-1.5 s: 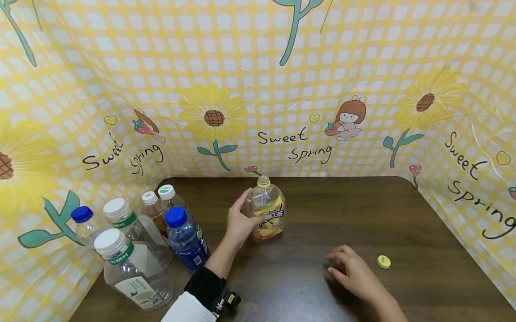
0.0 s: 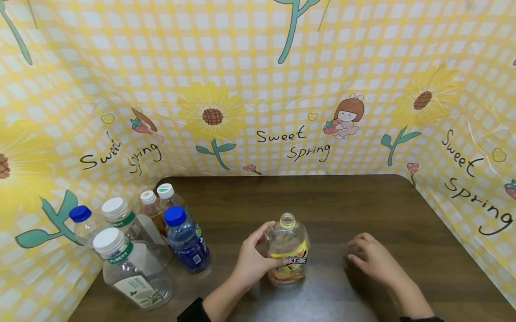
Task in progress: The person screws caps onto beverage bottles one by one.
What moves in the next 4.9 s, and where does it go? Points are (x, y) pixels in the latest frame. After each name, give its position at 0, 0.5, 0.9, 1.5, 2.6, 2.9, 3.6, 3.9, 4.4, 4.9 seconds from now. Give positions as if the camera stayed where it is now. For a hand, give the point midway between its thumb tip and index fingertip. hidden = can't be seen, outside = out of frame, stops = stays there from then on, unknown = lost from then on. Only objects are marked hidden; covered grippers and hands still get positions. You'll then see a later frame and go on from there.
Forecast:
yellow bottle cap: (381, 258) (380, 257) (380, 259) (348, 239) (295, 220) (295, 220) (301, 224) (298, 217) stops
right hand: (338, 250) (363, 255) (366, 259) (335, 240) (285, 219) (286, 219) (287, 219) (286, 215) (288, 222) (288, 222)

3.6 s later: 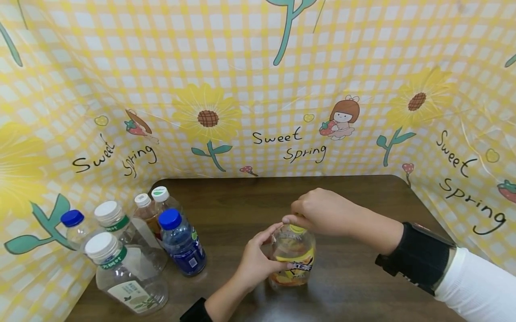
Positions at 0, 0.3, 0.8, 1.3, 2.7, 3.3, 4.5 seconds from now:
right hand: (283, 221) (282, 217) (284, 224) (285, 224) (287, 225) (287, 228) (306, 218)

